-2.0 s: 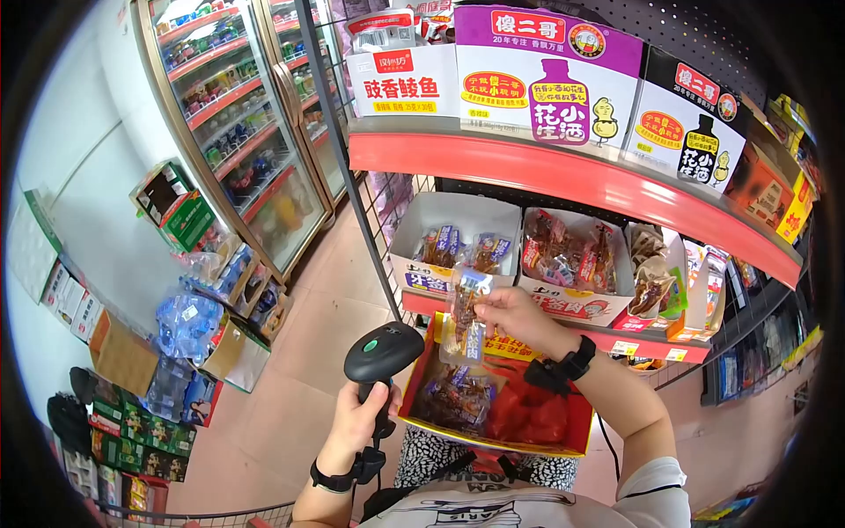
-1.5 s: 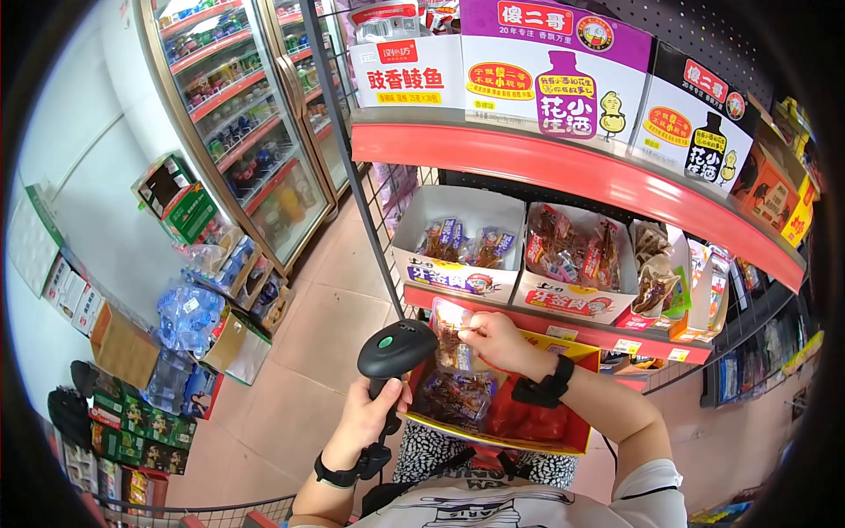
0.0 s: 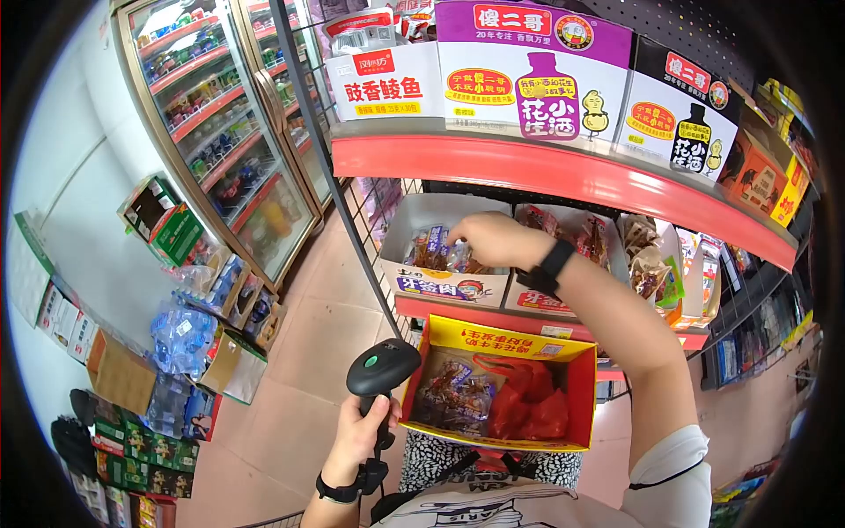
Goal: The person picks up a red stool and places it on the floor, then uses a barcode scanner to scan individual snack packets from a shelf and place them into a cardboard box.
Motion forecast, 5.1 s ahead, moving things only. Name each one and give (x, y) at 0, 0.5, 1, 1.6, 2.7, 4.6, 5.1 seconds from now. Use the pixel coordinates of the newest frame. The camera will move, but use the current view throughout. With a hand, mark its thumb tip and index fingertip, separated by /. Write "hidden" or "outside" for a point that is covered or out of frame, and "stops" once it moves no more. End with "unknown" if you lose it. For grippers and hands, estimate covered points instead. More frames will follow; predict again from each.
black barcode scanner: (382, 374) (379, 376) (382, 375) (387, 372) (407, 374) (388, 379) (384, 375)
clear and purple snack packet: (461, 256) (463, 237) (464, 216) (462, 308) (458, 351) hidden hidden
clear and purple snack packet: hidden hidden hidden (478, 253) (478, 253) (470, 260) (464, 241)
left hand: (384, 396)/(394, 388) (381, 398)/(390, 395) (384, 396)/(393, 390) (393, 398)/(401, 389) (411, 401)/(414, 396) (391, 403)/(398, 395) (389, 400)/(396, 392)
right hand: (472, 247)/(451, 242) (477, 266)/(453, 260) (481, 233)/(465, 200) (494, 304)/(471, 275) (476, 347)/(443, 325) (480, 260)/(484, 252) (490, 261)/(490, 251)

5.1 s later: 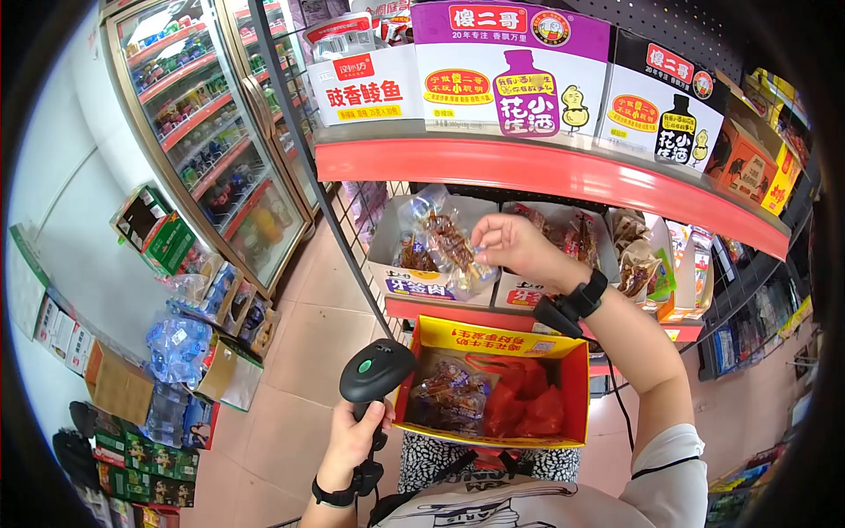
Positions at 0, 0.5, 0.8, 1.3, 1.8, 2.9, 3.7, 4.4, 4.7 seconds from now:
black barcode scanner: (375, 376) (374, 372) (370, 370) (354, 364) (354, 365) (352, 374) (351, 378) (352, 369) (357, 365)
clear and purple snack packet: (449, 242) (432, 294) (422, 307) (411, 335) (413, 335) hidden hidden hidden hidden
clear and purple snack packet: hidden (463, 256) (463, 256) (463, 256) (463, 256) (463, 256) (457, 262) (463, 260) (455, 306)
left hand: (380, 401)/(387, 393) (380, 398)/(387, 387) (376, 395)/(385, 385) (356, 384)/(374, 380) (355, 383)/(375, 383) (355, 392)/(371, 389) (356, 396)/(367, 390) (359, 391)/(371, 382) (363, 388)/(375, 378)
right hand: (476, 260)/(475, 250) (461, 311)/(458, 301) (452, 326)/(454, 318) (442, 350)/(440, 346) (445, 348)/(442, 344) (448, 242)/(437, 242) (453, 242)/(450, 240) (488, 276)/(486, 274) (480, 319)/(477, 322)

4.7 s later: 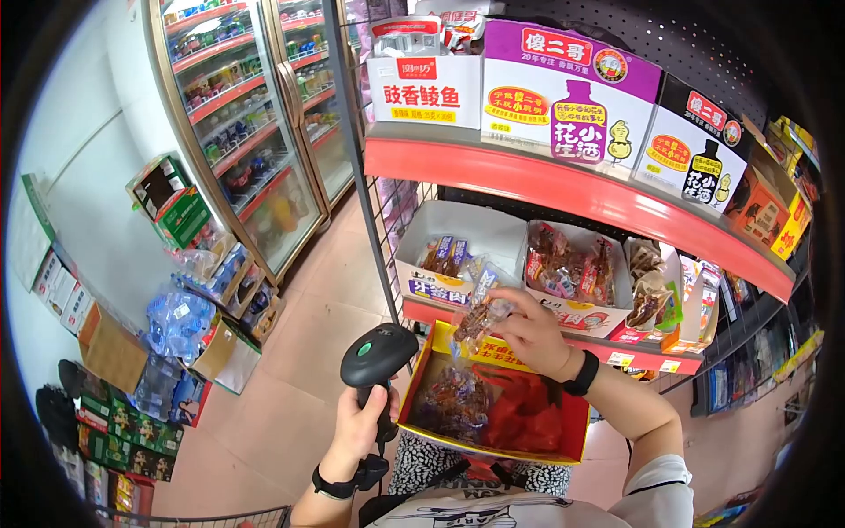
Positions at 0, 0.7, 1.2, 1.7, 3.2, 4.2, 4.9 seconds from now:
black barcode scanner: (378, 362) (400, 376) (394, 378) (384, 377) (378, 381) (373, 360) (372, 363)
clear and purple snack packet: (454, 256) (454, 256) (454, 256) (454, 256) (445, 259) (443, 314) (445, 323)
left hand: (382, 384)/(392, 377) (401, 400)/(409, 399) (392, 403)/(405, 394) (384, 400)/(395, 394) (380, 403)/(388, 401) (373, 384)/(391, 374) (373, 384)/(391, 384)
right hand: (502, 329)/(499, 332) (511, 318)/(510, 319) (507, 324)/(506, 324) (449, 334)/(436, 323) (461, 260)/(434, 253) (488, 345)/(461, 320) unknown

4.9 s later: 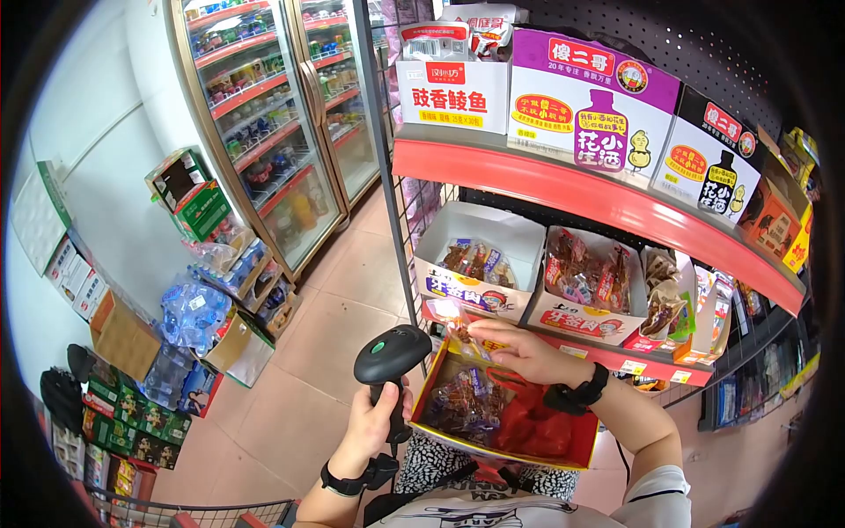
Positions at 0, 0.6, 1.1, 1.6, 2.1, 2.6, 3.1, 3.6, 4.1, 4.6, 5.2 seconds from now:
black barcode scanner: (391, 360) (390, 363) (388, 366) (390, 368) (391, 369) (393, 370) (381, 372) (388, 376) (384, 376) (382, 370) (403, 369)
clear and purple snack packet: (464, 324) (465, 330) (465, 333) (469, 336) (463, 334) (465, 340) (465, 397) hidden hidden hidden hidden
clear and purple snack packet: (458, 257) (458, 257) (458, 257) (458, 257) (458, 257) (458, 257) (458, 257) (458, 257) (461, 257) (506, 238) (513, 290)

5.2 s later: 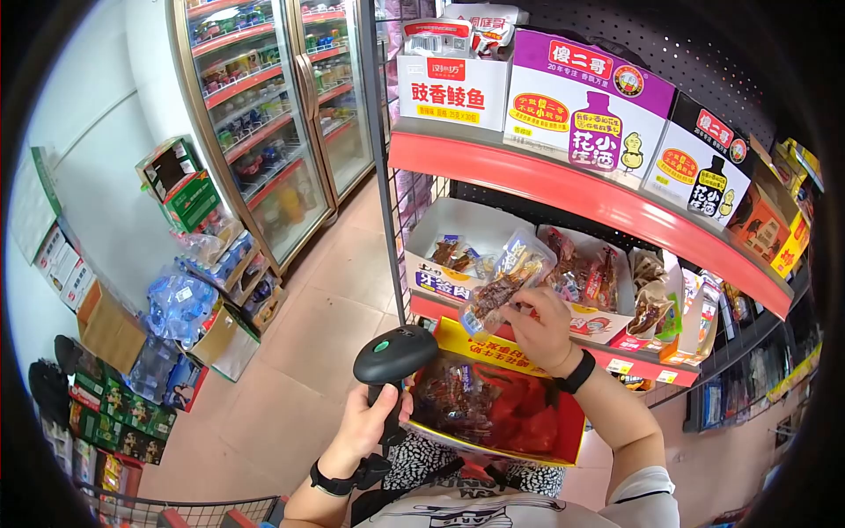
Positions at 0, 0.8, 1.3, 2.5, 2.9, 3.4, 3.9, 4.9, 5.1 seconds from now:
black barcode scanner: (393, 362) (396, 369) (378, 365) (369, 369) (374, 368) (381, 367) (386, 374) stops
clear and purple snack packet: (506, 284) (491, 302) (469, 412) hidden hidden hidden hidden hidden hidden
clear and purple snack packet: (446, 251) (446, 251) (446, 251) hidden (480, 232) (484, 249) (469, 294) (462, 369) (449, 389)
left hand: (391, 384)/(407, 377) (395, 393)/(410, 387) (377, 384)/(391, 382) (371, 387)/(384, 386) unknown
right hand: (511, 314)/(509, 310) (500, 331)/(499, 324) (459, 373)/(449, 368) (487, 274)/(471, 262) (489, 229)/(485, 225) (499, 253)/(502, 256) (474, 303)/(479, 301) (465, 364)/(466, 361) (457, 374)/(460, 374)

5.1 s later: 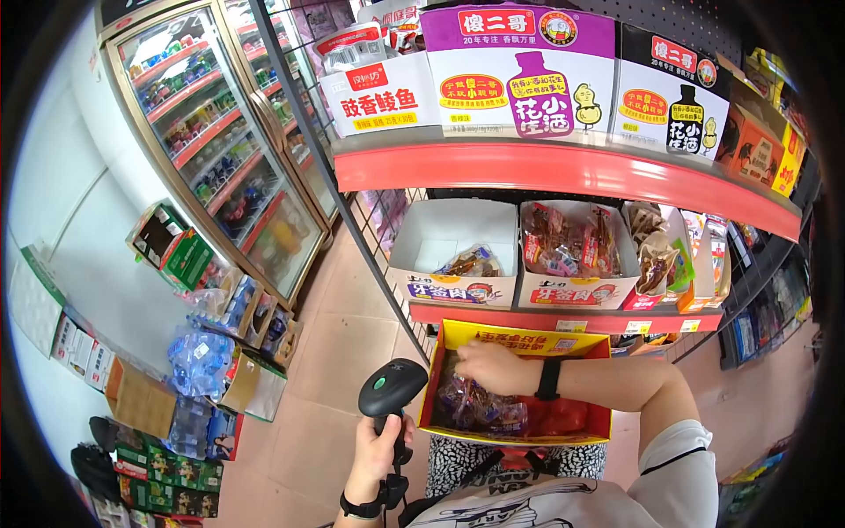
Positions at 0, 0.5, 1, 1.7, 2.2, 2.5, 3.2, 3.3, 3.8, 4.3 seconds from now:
black barcode scanner: (391, 392) (388, 391) (383, 391) (390, 391) (400, 392) (411, 391) (420, 396) (420, 396) (414, 401) (414, 404)
clear and purple snack packet: (466, 263) (466, 263) (451, 270) (473, 237) (525, 284) (516, 290) (495, 305) (495, 305) (497, 308) (495, 313)
left hand: (396, 413)/(405, 413) (395, 410)/(403, 407) (390, 410)/(398, 407) (394, 412)/(403, 411) (407, 414)/(414, 412) (415, 417)/(421, 407) (425, 424)/(430, 420) (424, 423)/(429, 419) (417, 430)/(424, 420) (417, 432)/(425, 425)
right hand: (469, 374)/(472, 374) (459, 244)/(448, 237) (478, 275)/(468, 271) (489, 246)/(468, 212) (532, 322)/(495, 280) (526, 321)/(489, 285) (510, 334)/(477, 303) (509, 333)/(476, 301) (509, 334)/(476, 301) (506, 341)/(475, 306)

